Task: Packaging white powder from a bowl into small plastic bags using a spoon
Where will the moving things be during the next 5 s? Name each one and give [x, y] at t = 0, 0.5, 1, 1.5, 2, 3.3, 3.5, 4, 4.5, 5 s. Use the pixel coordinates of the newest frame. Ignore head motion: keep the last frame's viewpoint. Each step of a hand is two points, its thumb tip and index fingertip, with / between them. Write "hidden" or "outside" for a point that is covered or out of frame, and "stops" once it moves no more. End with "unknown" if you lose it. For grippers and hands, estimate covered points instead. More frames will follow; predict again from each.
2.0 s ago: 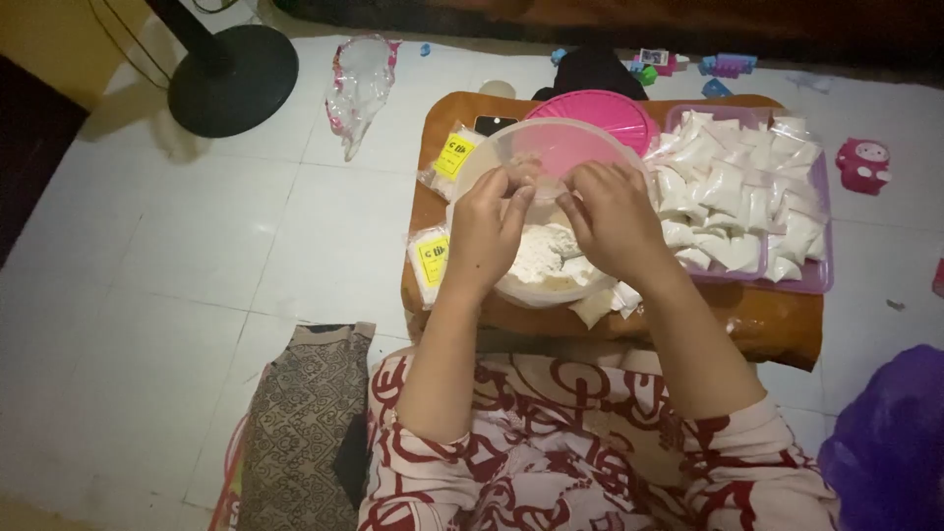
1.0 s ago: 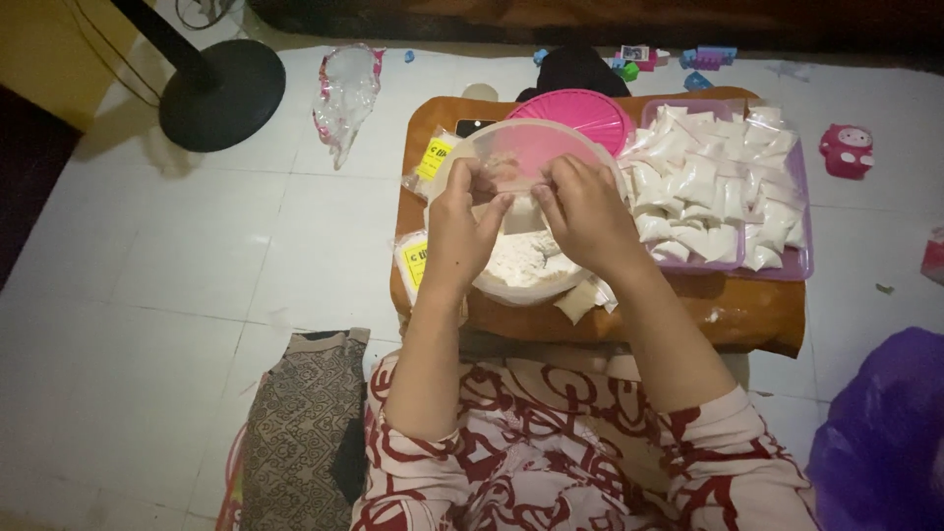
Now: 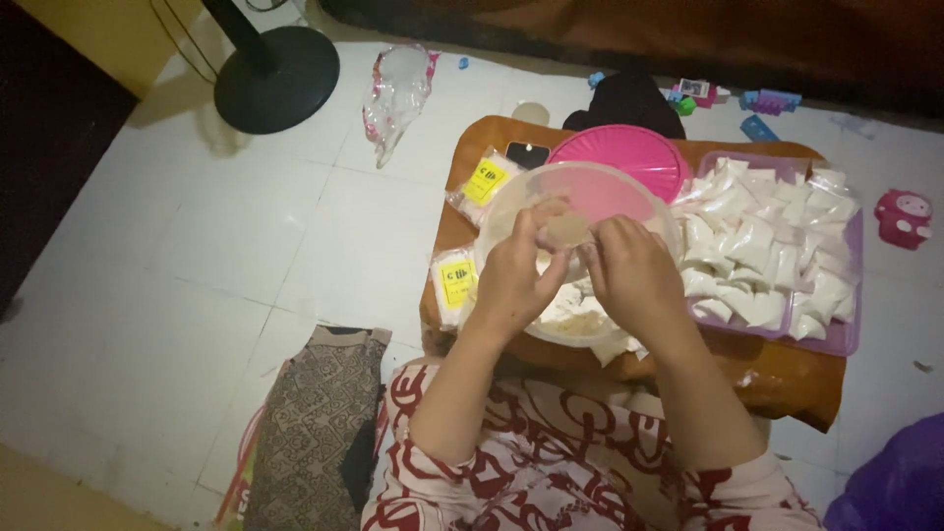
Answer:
small clear bag of white powder: [565, 230] [568, 222] [572, 218] [661, 231] [786, 232] [770, 236] stops
left hand: [578, 250]/[559, 218] [559, 250]/[545, 242] [573, 246]/[551, 239] [553, 232]/[536, 236] [561, 236]/[541, 238] [458, 225]/[441, 234] [476, 284]/[468, 255] [478, 295]/[456, 265] [481, 286]/[472, 263] [481, 268]/[481, 271]
right hand: [585, 247]/[594, 244] [598, 232]/[609, 238] [581, 249]/[585, 249] [691, 228]/[676, 221] [819, 209]/[822, 210] [579, 272]/[582, 258] [583, 271]/[587, 263] stops

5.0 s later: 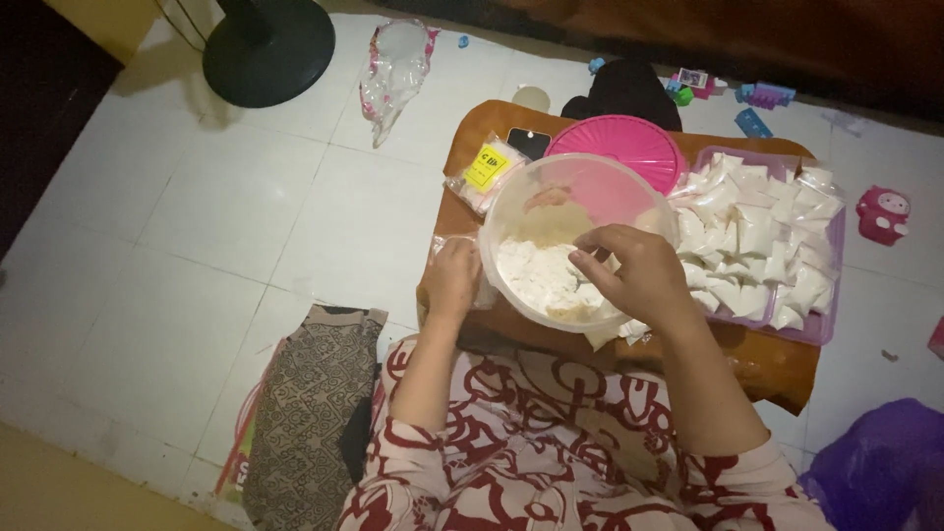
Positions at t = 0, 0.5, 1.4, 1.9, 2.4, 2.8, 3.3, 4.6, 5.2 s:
small clear zip bag: [460, 248] [458, 222] [579, 197] [584, 199] [579, 203] [583, 205] [583, 207] [581, 220] [584, 204]
left hand: [475, 253]/[474, 256] [458, 220]/[446, 239] [574, 204]/[569, 197] [589, 206]/[573, 202] [582, 206]/[582, 210] [574, 202]/[578, 207] [576, 202]/[580, 208] [583, 236]/[573, 240] [579, 217]/[564, 194]
right hand: [579, 257]/[583, 248] [583, 245]/[584, 228] [595, 216]/[597, 200] [600, 214]/[608, 193] [591, 223]/[596, 202] [595, 224]/[604, 191] [593, 226]/[603, 191] [596, 228]/[599, 234] [617, 226]/[592, 229]

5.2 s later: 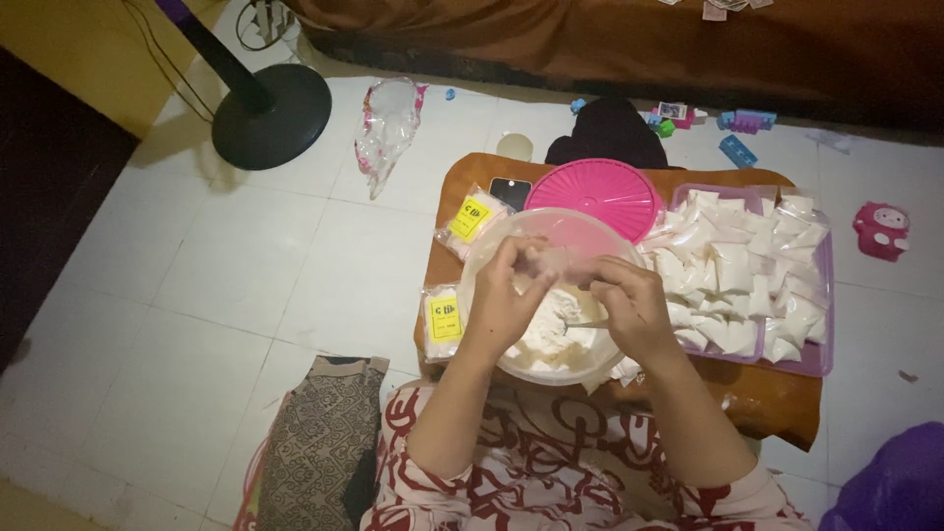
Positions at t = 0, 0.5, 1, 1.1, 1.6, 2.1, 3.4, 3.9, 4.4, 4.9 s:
small clear zip bag: [562, 263] [561, 271] [563, 276] [561, 273] [557, 274] [542, 267] [526, 257] [526, 256] [530, 255] [548, 261]
metal spoon: [583, 324] [583, 324] [583, 324] [583, 324] [583, 324] [583, 324] [548, 277] [541, 291] [575, 255] [650, 243]
left hand: [558, 275]/[542, 254] [569, 276]/[550, 231] [560, 288]/[556, 259] [563, 295]/[556, 261] [569, 298]/[552, 261] [559, 273]/[537, 258] [541, 249]/[524, 246] [538, 251]/[521, 250] [547, 255]/[522, 249] [555, 276]/[541, 246]
right hand: [595, 283]/[572, 286] [590, 281]/[567, 282] [581, 287]/[553, 285] [578, 288]/[553, 286] [584, 281]/[550, 285] [599, 259]/[585, 250] [557, 276]/[554, 264] [550, 285]/[548, 281] [602, 238]/[599, 228] [709, 235]/[715, 216]

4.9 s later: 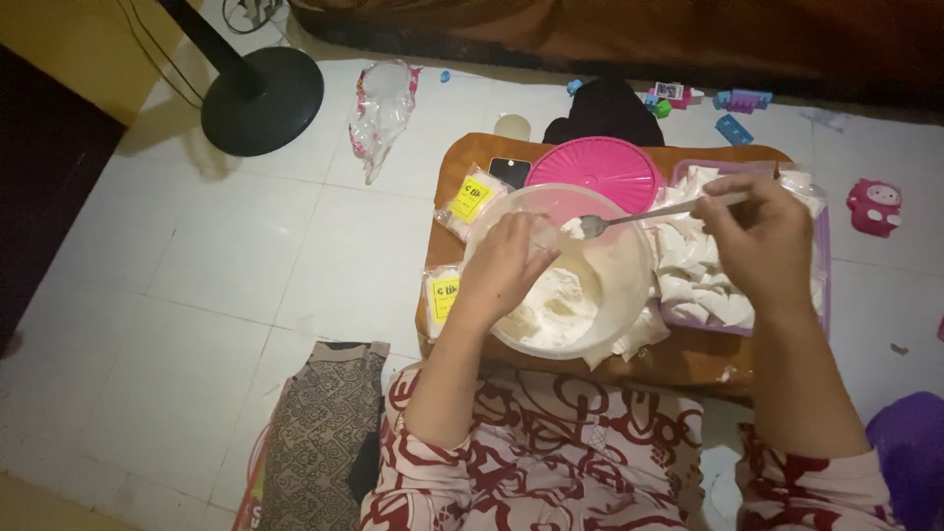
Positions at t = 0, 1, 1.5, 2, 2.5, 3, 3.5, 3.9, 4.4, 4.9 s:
small clear zip bag: [544, 236] [527, 228] [523, 227] [531, 231] [548, 243] [539, 238] [531, 229] stops
metal spoon: [646, 215] [638, 205] [559, 261] [601, 231] [642, 215] [585, 249] [585, 249] [552, 279] [602, 225] [634, 222]
left hand: [552, 251]/[538, 222] [540, 235]/[522, 221] [541, 233]/[521, 220] [551, 237]/[523, 229] [561, 264]/[542, 226] [555, 249]/[542, 223] [542, 233]/[526, 225] [541, 231]/[523, 227] [548, 236]/[523, 226] [549, 244]/[528, 228]
right hand: [704, 207]/[710, 187] [693, 215]/[694, 204] [572, 259]/[564, 258] [643, 221]/[636, 210] [714, 197]/[711, 184] [630, 271]/[620, 260] [611, 246]/[604, 246] [569, 267]/[561, 268] [641, 215]/[637, 204] [678, 211]/[681, 197]

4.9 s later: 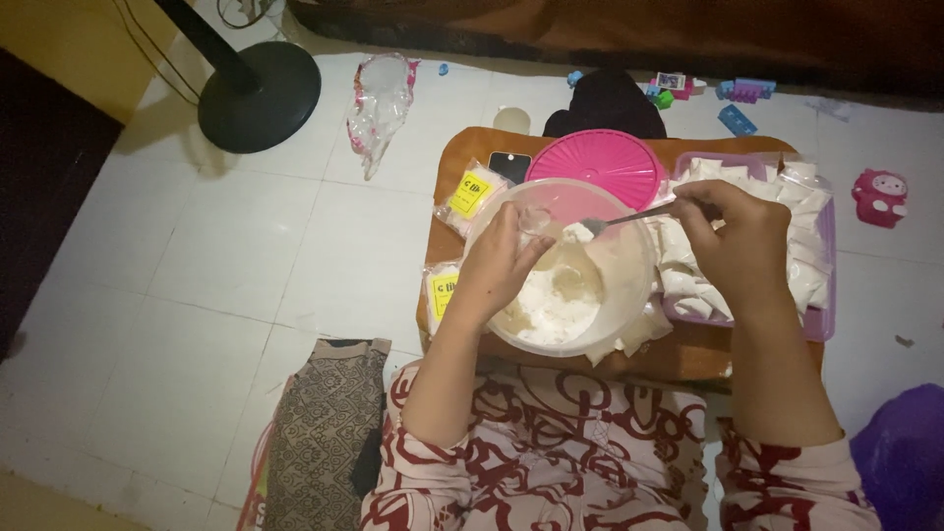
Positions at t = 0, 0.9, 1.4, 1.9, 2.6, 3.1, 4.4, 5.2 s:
metal spoon: [636, 215] [594, 228] [627, 205] [563, 265] [635, 212] [588, 226] [574, 235] [641, 208]
left hand: [549, 239]/[527, 223] [553, 247]/[537, 216] [545, 229]/[523, 221] [545, 229]/[523, 217] [549, 238]/[531, 223] [550, 243]/[532, 221] [550, 235]/[525, 215] [558, 257]/[535, 224]
right hand: [680, 204]/[683, 189] [640, 225]/[637, 224] [690, 218]/[677, 214] [575, 261]/[563, 262] [701, 201]/[699, 181] [637, 235]/[630, 222] [606, 235]/[593, 219] [718, 184]/[711, 169]

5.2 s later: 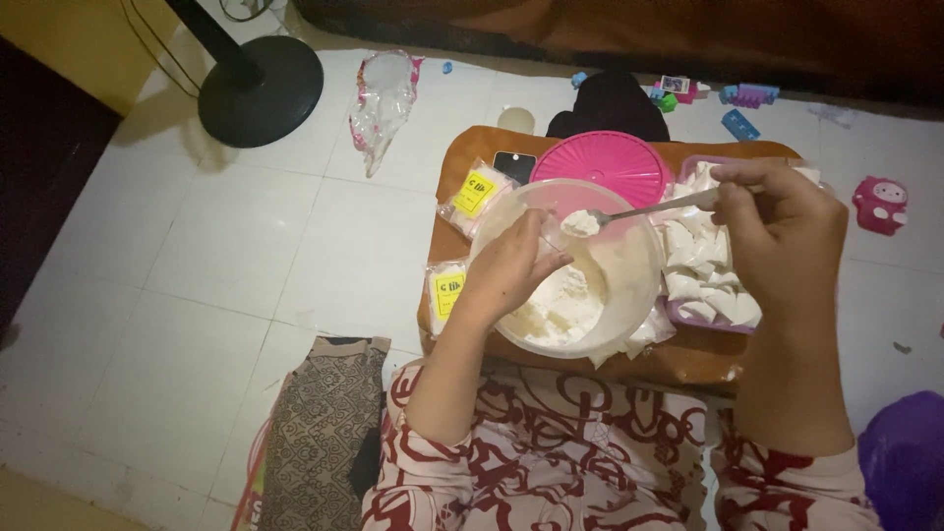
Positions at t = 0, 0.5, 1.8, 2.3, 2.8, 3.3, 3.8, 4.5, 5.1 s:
small clear zip bag: [553, 236] [549, 233] [523, 217] [529, 222] [544, 230] [547, 235] [539, 230] [532, 226] [541, 228]
metal spoon: [652, 209] [582, 239] [559, 282] [603, 228] [656, 207] [612, 219] [587, 234] [627, 207] [555, 266]
left hand: [566, 258]/[543, 223] [560, 252]/[544, 220] [534, 219]/[518, 198] [549, 228]/[519, 196] [560, 248]/[542, 217] [565, 253]/[545, 213] [559, 245]/[536, 193] [550, 231]/[528, 208] [567, 250]/[538, 224]
right hand: [730, 187]/[724, 172] [625, 230]/[603, 231] [575, 272]/[569, 275] [652, 215]/[635, 202] [737, 188]/[729, 171] [666, 207]/[657, 185] [634, 250]/[625, 245] [673, 211]/[668, 194] [575, 256]/[567, 251]

